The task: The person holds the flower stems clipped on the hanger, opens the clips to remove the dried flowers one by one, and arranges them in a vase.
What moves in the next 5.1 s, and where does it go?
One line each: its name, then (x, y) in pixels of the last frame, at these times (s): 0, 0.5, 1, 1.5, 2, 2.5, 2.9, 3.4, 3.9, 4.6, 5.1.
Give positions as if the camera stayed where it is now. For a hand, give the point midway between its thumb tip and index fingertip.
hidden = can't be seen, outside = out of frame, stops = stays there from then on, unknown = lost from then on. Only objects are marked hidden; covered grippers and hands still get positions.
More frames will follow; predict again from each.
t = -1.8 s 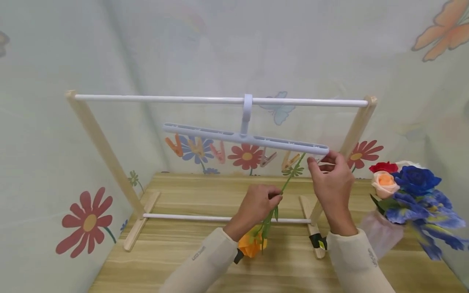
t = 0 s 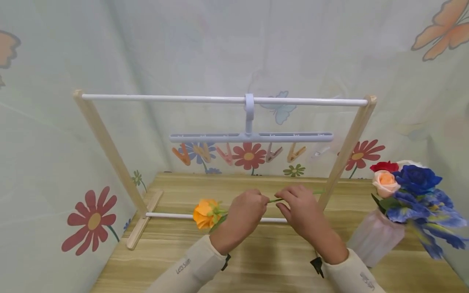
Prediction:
orange artificial rose: (218, 213) (222, 206) (223, 198) (231, 185) (252, 173) (281, 162) (307, 156) (355, 149) (408, 138) (468, 129) (459, 131)
left hand: (260, 202) (263, 202) (265, 205) (275, 201) (287, 207) (290, 211) (299, 218) (325, 224) (345, 224) (362, 223) (368, 225)
right hand: (272, 199) (271, 203) (271, 206) (276, 203) (292, 199) (305, 198) (319, 197) (348, 193) (378, 184) (407, 175) (410, 172)

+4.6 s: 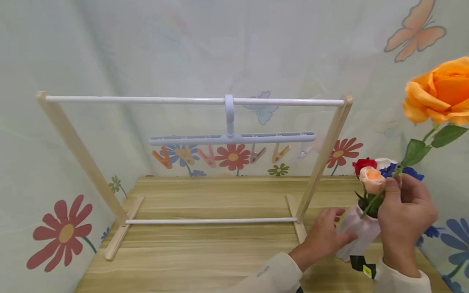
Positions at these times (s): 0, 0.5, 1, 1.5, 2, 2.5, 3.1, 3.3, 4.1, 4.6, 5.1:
orange artificial rose: (435, 128) (428, 130) (429, 138) (404, 144) (424, 168) (431, 180) (394, 176) (389, 177) (387, 179) (385, 178) (384, 185)
right hand: (383, 172) (385, 169) (380, 179) (374, 184) (388, 171) (396, 173) (374, 190) (370, 193) (375, 192) (373, 193) (388, 177)

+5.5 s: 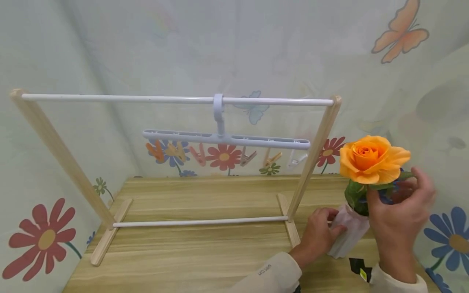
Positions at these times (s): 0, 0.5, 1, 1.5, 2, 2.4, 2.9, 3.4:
orange artificial rose: (369, 174) (339, 168) (341, 172) (340, 168) (355, 174) (355, 180) (355, 184) hidden
right hand: (384, 173) (366, 176) (347, 173) (341, 171) (357, 179) (359, 184) (359, 189) unknown

